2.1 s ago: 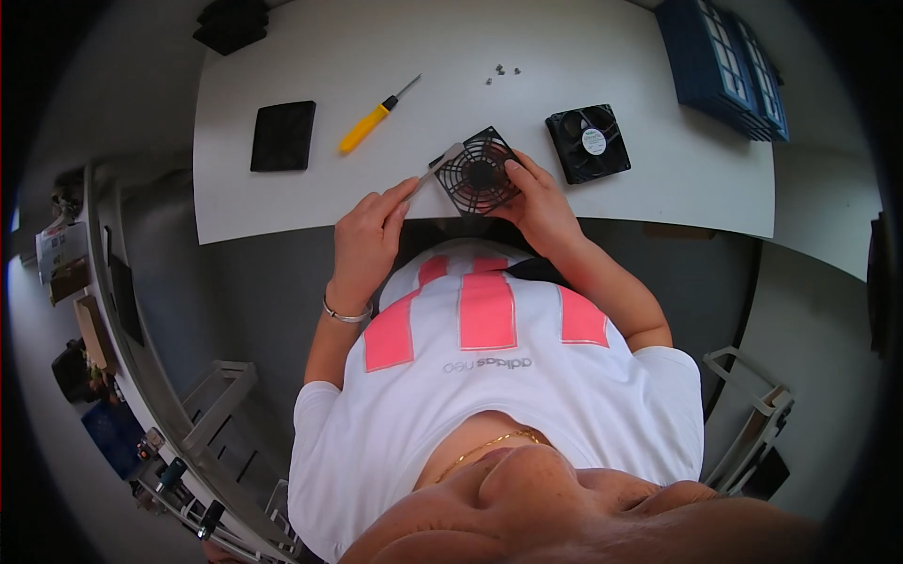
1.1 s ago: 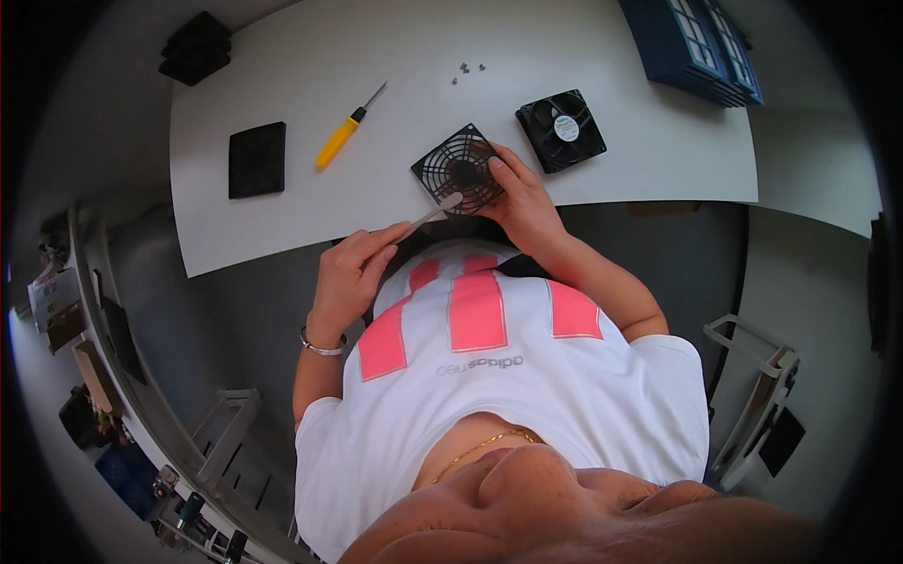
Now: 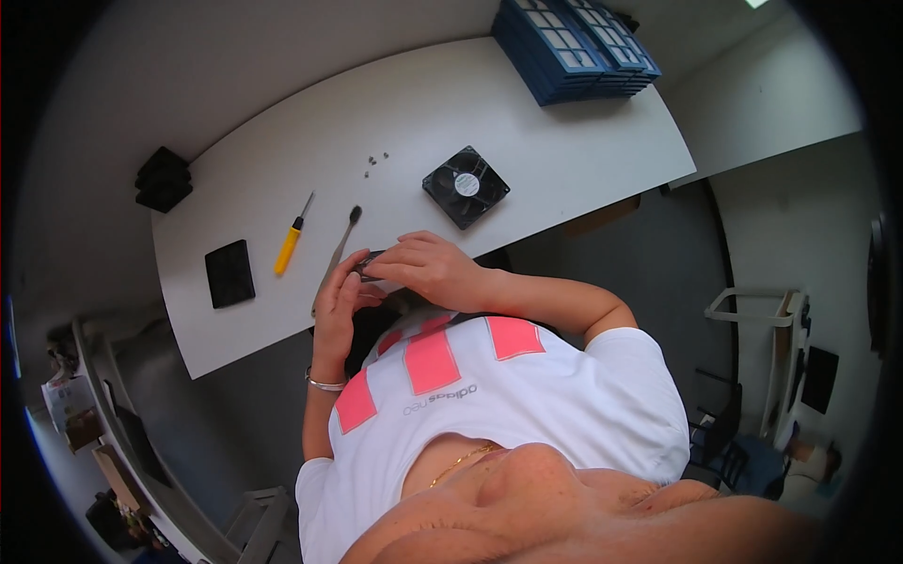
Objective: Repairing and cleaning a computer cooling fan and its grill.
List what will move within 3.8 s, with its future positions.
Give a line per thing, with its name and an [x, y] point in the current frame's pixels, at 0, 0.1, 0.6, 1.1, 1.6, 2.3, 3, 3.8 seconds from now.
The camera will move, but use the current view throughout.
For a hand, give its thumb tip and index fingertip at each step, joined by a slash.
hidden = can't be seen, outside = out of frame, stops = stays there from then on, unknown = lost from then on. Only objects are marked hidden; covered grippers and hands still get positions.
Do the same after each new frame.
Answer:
black fan grill: [374, 264] [389, 254] [380, 254] [355, 274] [424, 235] [423, 237] [422, 237] [401, 239]
black cooling fan: [466, 186] [466, 186] [464, 187] [429, 232] [428, 237] [424, 241] [424, 240] [400, 240]
left hand: [356, 275]/[361, 250] [362, 274]/[367, 247] [404, 288]/[355, 229] [380, 311]/[329, 250] [422, 278]/[420, 205] [415, 281]/[416, 205] [419, 286]/[398, 209] [411, 289]/[381, 219]
right hand: [398, 285]/[372, 272] [406, 295]/[377, 273] [491, 218]/[454, 153] [470, 262]/[445, 175] [466, 266]/[443, 182] [458, 266]/[439, 192] [465, 264]/[439, 195] [399, 157]/[392, 148]

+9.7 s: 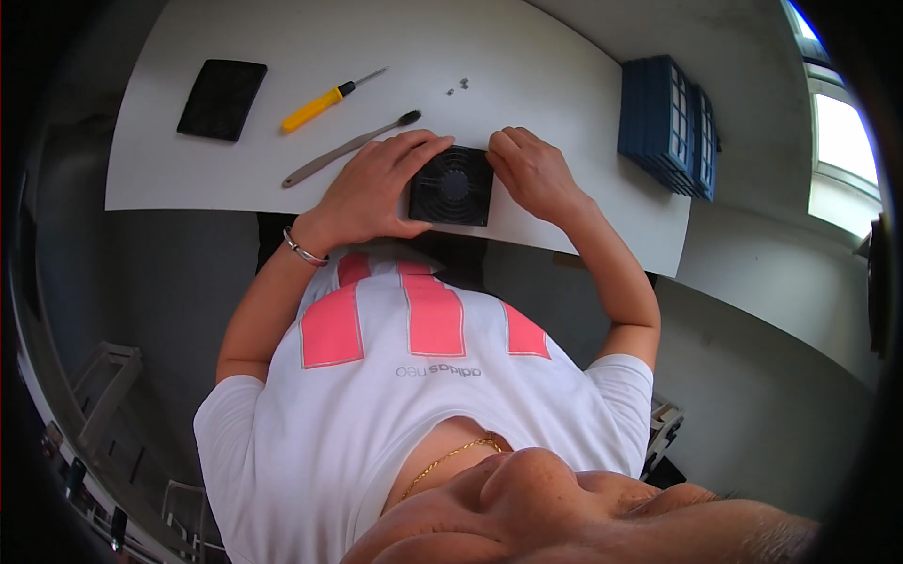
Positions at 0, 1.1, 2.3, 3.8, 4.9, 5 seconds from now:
left hand: [421, 223]/[447, 141] [425, 223]/[449, 142] [421, 225]/[449, 141] [447, 222]/[471, 148] stops

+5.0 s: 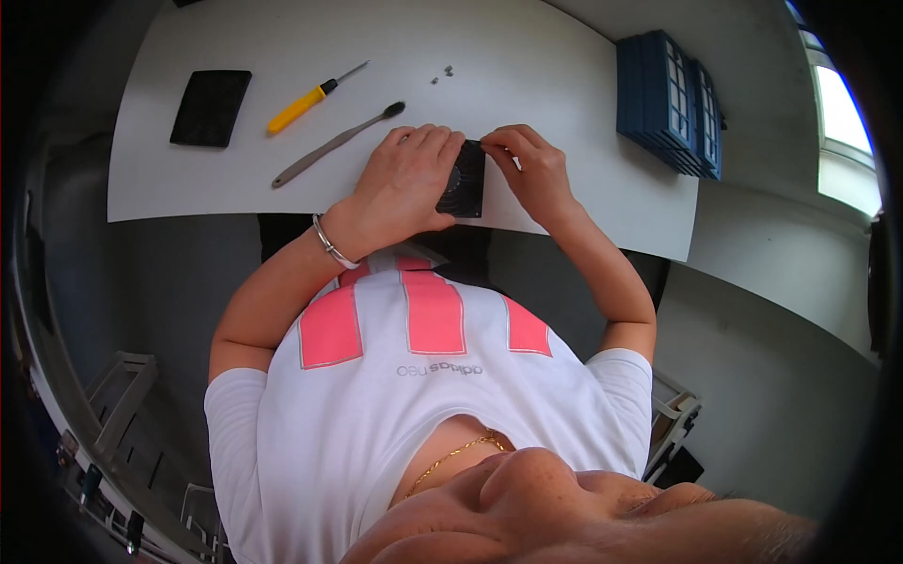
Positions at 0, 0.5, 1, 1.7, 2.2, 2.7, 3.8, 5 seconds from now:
small silver screw: [449, 68] [449, 68] [449, 68] [446, 68] [517, 134] [498, 200] [486, 198] [474, 198]
right hand: [485, 147]/[488, 142] [490, 151]/[488, 145] [490, 147]/[485, 141] [445, 75]/[453, 64] [519, 129]/[517, 121] [495, 203]/[498, 194] [486, 195]/[487, 196] [475, 206]/[485, 199]

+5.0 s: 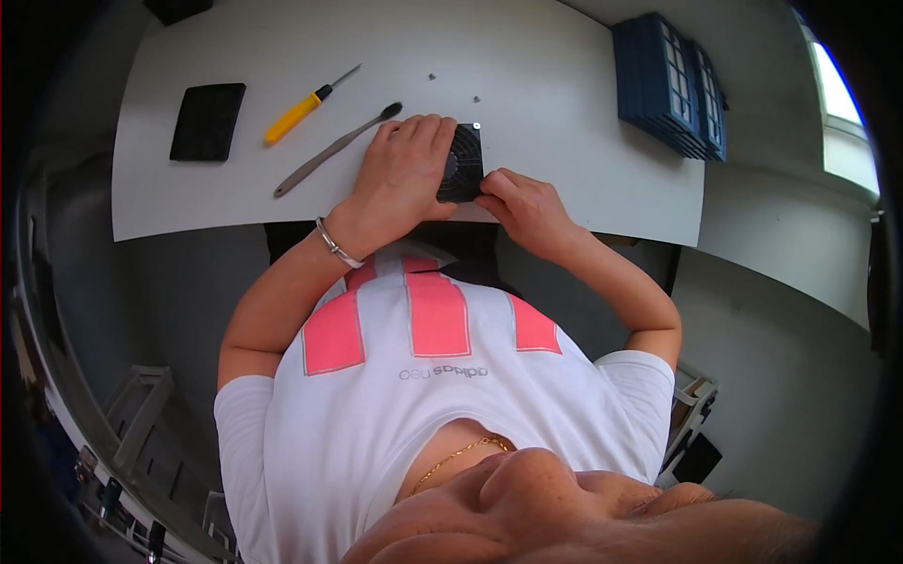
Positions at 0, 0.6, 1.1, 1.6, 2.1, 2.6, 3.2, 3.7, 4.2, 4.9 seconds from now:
black fan grill: [454, 164] [454, 164] [454, 164] [454, 164] [454, 164] [474, 163] [466, 161] stops
black cooling fan: [454, 165] [454, 165] [454, 165] [454, 165] [454, 165] [475, 166] [466, 164] stops
small silver screw: [476, 99] [476, 99] [476, 99] [476, 99] [476, 99] [476, 99] [476, 99] [476, 99] [408, 131] hidden
left hand: [444, 201]/[453, 122] [443, 196]/[451, 121] [441, 198]/[450, 124] [436, 199]/[451, 123] [447, 196]/[461, 118] [451, 194]/[457, 120] [438, 81]/[434, 75] [395, 92]/[394, 81] [393, 137]/[395, 124] [392, 104]/[388, 95]
right hand: [479, 201]/[489, 194] [477, 206]/[485, 209] [473, 192]/[481, 213] [468, 199]/[478, 217] [490, 203]/[497, 146] [462, 206]/[483, 120] [456, 199]/[478, 123] [458, 199]/[480, 123] [458, 213]/[489, 115] [439, 202]/[457, 120]

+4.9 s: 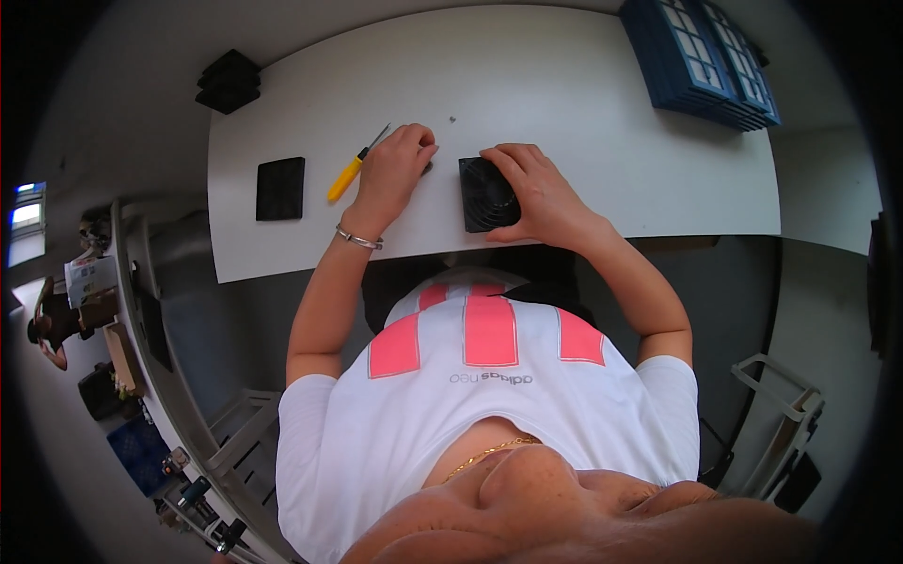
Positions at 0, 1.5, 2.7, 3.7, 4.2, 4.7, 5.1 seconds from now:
left hand: [432, 150]/[425, 143] [472, 158]/[463, 163] [475, 155]/[467, 161] [460, 140]/[462, 140] [471, 153]/[469, 152] stops

